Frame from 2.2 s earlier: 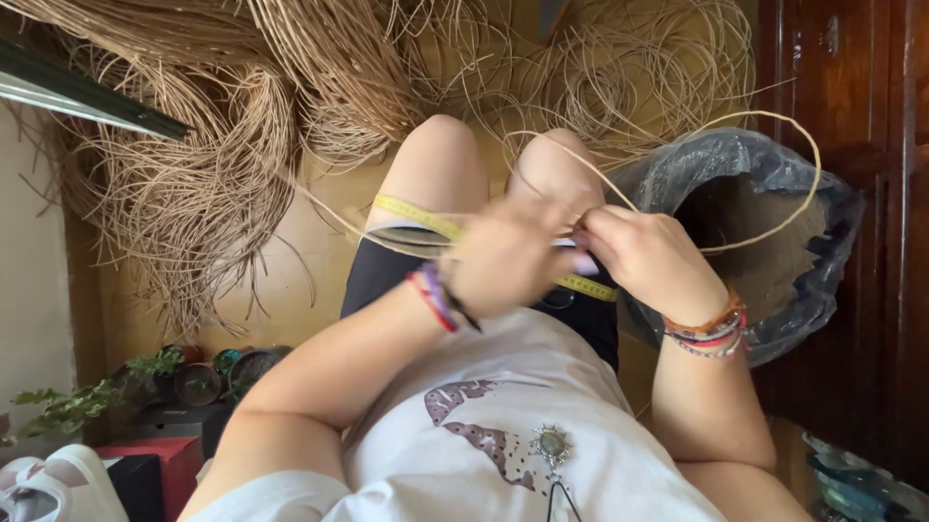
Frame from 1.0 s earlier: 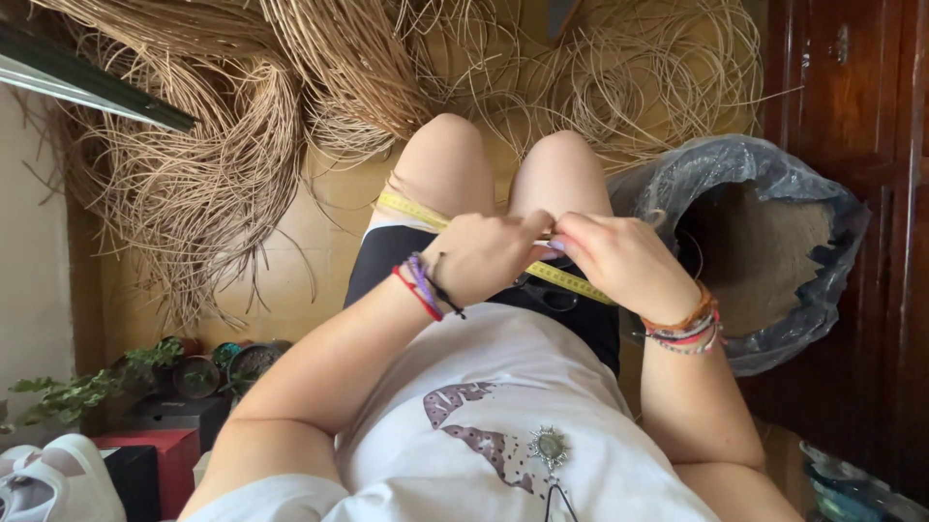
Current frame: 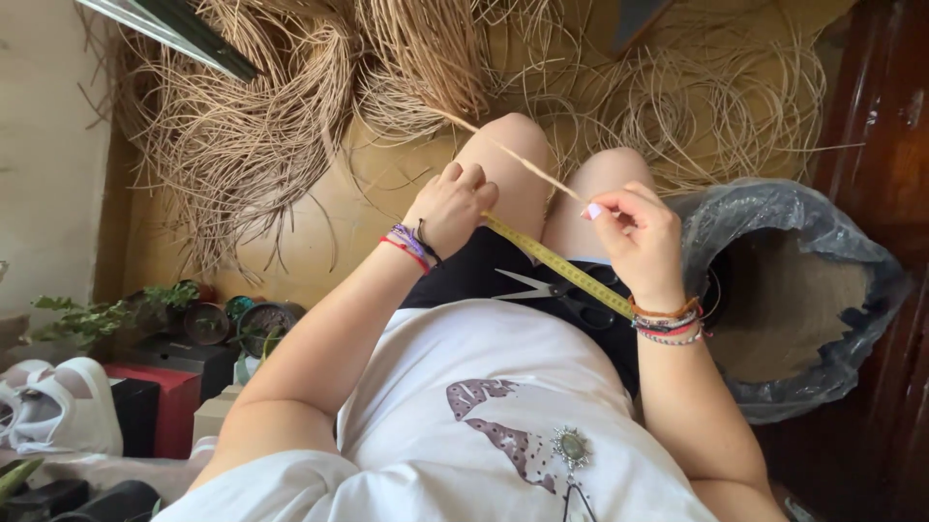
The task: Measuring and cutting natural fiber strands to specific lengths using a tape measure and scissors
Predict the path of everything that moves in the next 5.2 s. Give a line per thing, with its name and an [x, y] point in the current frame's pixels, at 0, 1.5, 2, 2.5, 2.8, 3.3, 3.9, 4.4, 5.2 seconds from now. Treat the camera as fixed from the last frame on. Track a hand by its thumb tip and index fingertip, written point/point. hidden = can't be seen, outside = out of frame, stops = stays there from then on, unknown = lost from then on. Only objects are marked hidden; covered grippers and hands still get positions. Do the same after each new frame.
thin tan fiber strands: [544, 175] [594, 233] [580, 221] [563, 212] [563, 215] [534, 184] [486, 239] [543, 231] [572, 245]
yellow tape measure: [530, 246] [591, 278] [593, 275] [600, 246] [604, 250] [595, 230] [543, 216] [607, 252] [632, 261]
left hand: [485, 226]/[486, 203] [538, 266]/[542, 253] [531, 250]/[530, 238] [590, 252]/[587, 245] [592, 245]/[597, 248] [531, 171]/[532, 190] [617, 268]/[608, 261] [495, 188]/[491, 186] [508, 216]/[497, 212]
right hand: [595, 207]/[589, 212] [651, 268]/[639, 268] [640, 261]/[630, 264] [605, 239]/[596, 231] [603, 237]/[594, 225] [650, 264]/[639, 250] [625, 275]/[619, 288] [712, 302]/[698, 307] [709, 307]/[694, 302]

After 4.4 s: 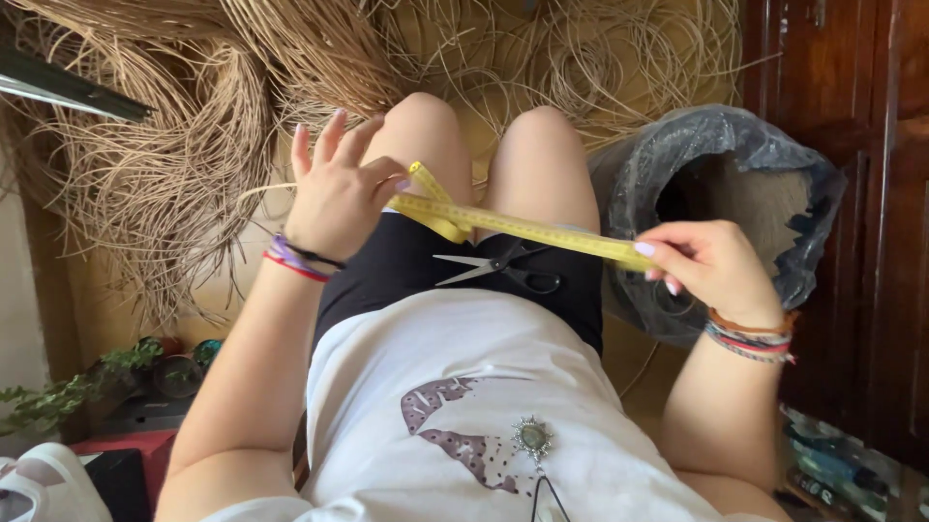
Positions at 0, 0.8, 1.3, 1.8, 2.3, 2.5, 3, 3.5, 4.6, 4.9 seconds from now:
thin tan fiber strands: [464, 213] [497, 220] [559, 250] [559, 248] [553, 244] [545, 230] [532, 214] [538, 168] [524, 174] [515, 185]
yellow tape measure: [501, 225] [540, 226] [465, 196] [476, 191] [469, 190] [463, 189] [532, 214] [501, 223] stops
black-handled scissors: [496, 265] [496, 265] [496, 265] [496, 265] [496, 265] [496, 265] [496, 265] [526, 268] [518, 231] [484, 283]
left hand: [405, 180]/[404, 178] [426, 206]/[416, 204] [552, 246]/[541, 247] [548, 245]/[535, 247] [546, 242]/[534, 243] [541, 236]/[531, 236] [509, 213]/[504, 214] [500, 184]/[499, 185] [471, 173]/[475, 206] [478, 182]/[476, 206]
right hand: [641, 246]/[631, 254] [641, 251]/[626, 249] [591, 252]/[581, 254] [585, 253]/[572, 241] [569, 250]/[557, 245] [551, 234]/[551, 231] [543, 278]/[530, 248] [552, 288]/[538, 262] [522, 294]/[519, 235] [525, 284]/[507, 263]

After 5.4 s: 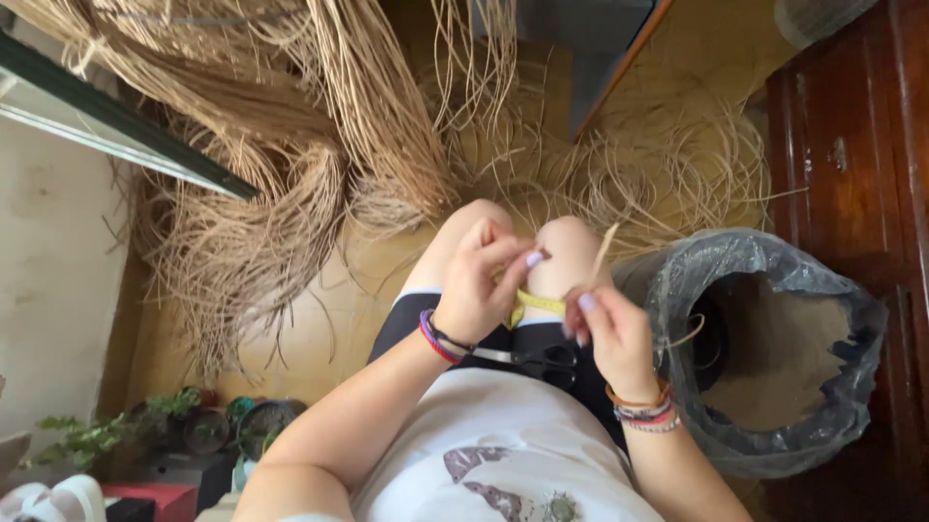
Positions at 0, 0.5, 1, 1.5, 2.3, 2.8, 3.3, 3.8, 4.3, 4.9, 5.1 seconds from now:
thin tan fiber strands: [598, 261] [544, 284] [534, 244] [595, 298] [606, 240] [620, 262] [621, 271] [609, 317] [592, 312] [619, 312] [604, 278]
left hand: [538, 256]/[540, 254] [549, 261]/[553, 255] [384, 176]/[398, 172] [539, 313]/[565, 299] [445, 223]/[450, 220] [510, 259]/[501, 268] [572, 284]/[592, 274] [621, 335]/[617, 270] [610, 341]/[606, 259] [612, 342]/[635, 266] [509, 270]/[515, 264]
right hand: [584, 294]/[561, 307] [544, 308]/[516, 312] [674, 296]/[655, 298] [632, 305]/[629, 302] [768, 299]/[764, 294] [722, 299]/[724, 295] [656, 271]/[650, 266] [615, 308]/[627, 318] [633, 324]/[631, 321] [628, 315]/[631, 319] [696, 310]/[696, 310]

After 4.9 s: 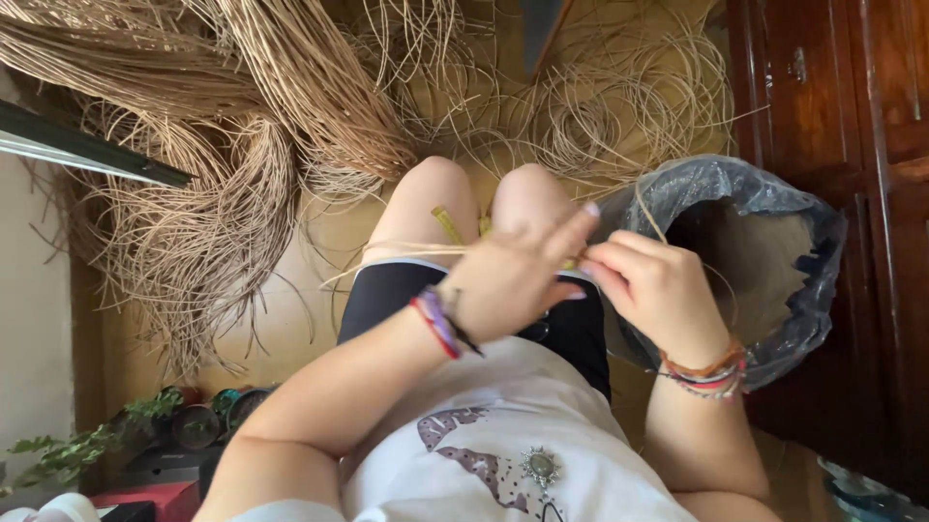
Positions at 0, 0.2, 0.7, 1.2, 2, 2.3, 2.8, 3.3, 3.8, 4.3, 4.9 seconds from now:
thin tan fiber strands: [578, 261] [561, 226] [553, 231] [556, 246] [530, 249] [548, 235] [545, 248] [540, 264] [540, 272] [514, 258] [515, 256]
left hand: [574, 292]/[589, 210] [463, 230]/[468, 223] [484, 229]/[492, 228] [500, 242]/[490, 250] [486, 241]/[481, 219] [447, 248]/[467, 230] [484, 250]/[475, 247] [507, 279]/[497, 276] [526, 277]/[515, 275] [500, 266]/[497, 269] [506, 241]/[517, 197]
right hand: [587, 262]/[591, 266] [655, 248]/[656, 248] [623, 248]/[617, 247] [615, 257]/[608, 255] [601, 262]/[599, 260] [630, 252]/[630, 251] [608, 257]/[600, 256] [577, 266]/[571, 268] [552, 270]/[555, 273] [529, 255]/[539, 264] [520, 263]/[518, 246]

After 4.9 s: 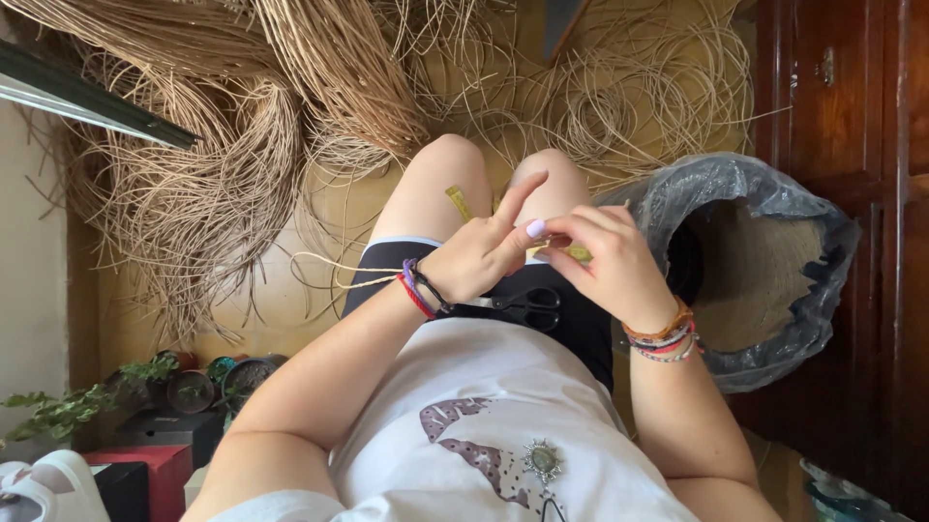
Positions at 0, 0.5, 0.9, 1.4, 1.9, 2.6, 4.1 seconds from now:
thin tan fiber strands: [540, 244] [547, 203] [517, 189] [540, 226] [546, 274] [504, 185] [528, 215]
black-handled scissors: [505, 303] [505, 303] [500, 302] [586, 255] [578, 260] [491, 304] [493, 304]
left hand: [534, 227]/[547, 182] [521, 222]/[525, 217] [501, 202]/[495, 220] [509, 239]/[515, 251] [520, 290]/[501, 308] [471, 220]/[475, 243] [475, 170]/[498, 206]
right hand: [543, 251]/[543, 234] [591, 205]/[609, 174] [531, 313]/[514, 286] [581, 311]/[551, 261] [572, 321]/[569, 307] [523, 301]/[518, 297] [558, 223]/[543, 225]

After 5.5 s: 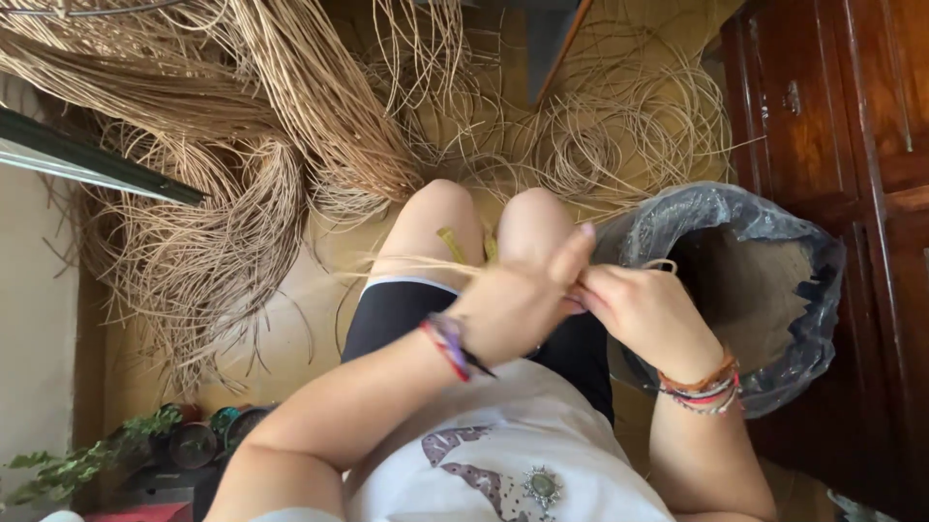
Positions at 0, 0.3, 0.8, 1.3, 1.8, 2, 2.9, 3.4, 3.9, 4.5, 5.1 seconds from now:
thin tan fiber strands: [569, 287] [550, 233] [560, 241] [582, 290] [550, 286] [559, 270] [541, 275] [542, 252] [540, 235] [545, 243] [535, 268]
left hand: [582, 309]/[594, 225] [394, 223]/[410, 216] [465, 238]/[465, 259] [586, 300]/[566, 288] [553, 326]/[576, 241] [491, 281]/[513, 267] [514, 268]/[518, 229] [465, 258]/[460, 217] [426, 227]/[422, 218] [433, 254]/[415, 232] [444, 264]/[447, 252]
right hand: [583, 294]/[583, 291] [698, 278]/[698, 292] [665, 278]/[666, 281] [591, 286]/[584, 284] [570, 294]/[586, 297] [620, 288]/[617, 288] [589, 289]/[594, 283] [643, 281]/[649, 285] [671, 284]/[669, 292] [646, 283]/[639, 282] [617, 290]/[614, 292]

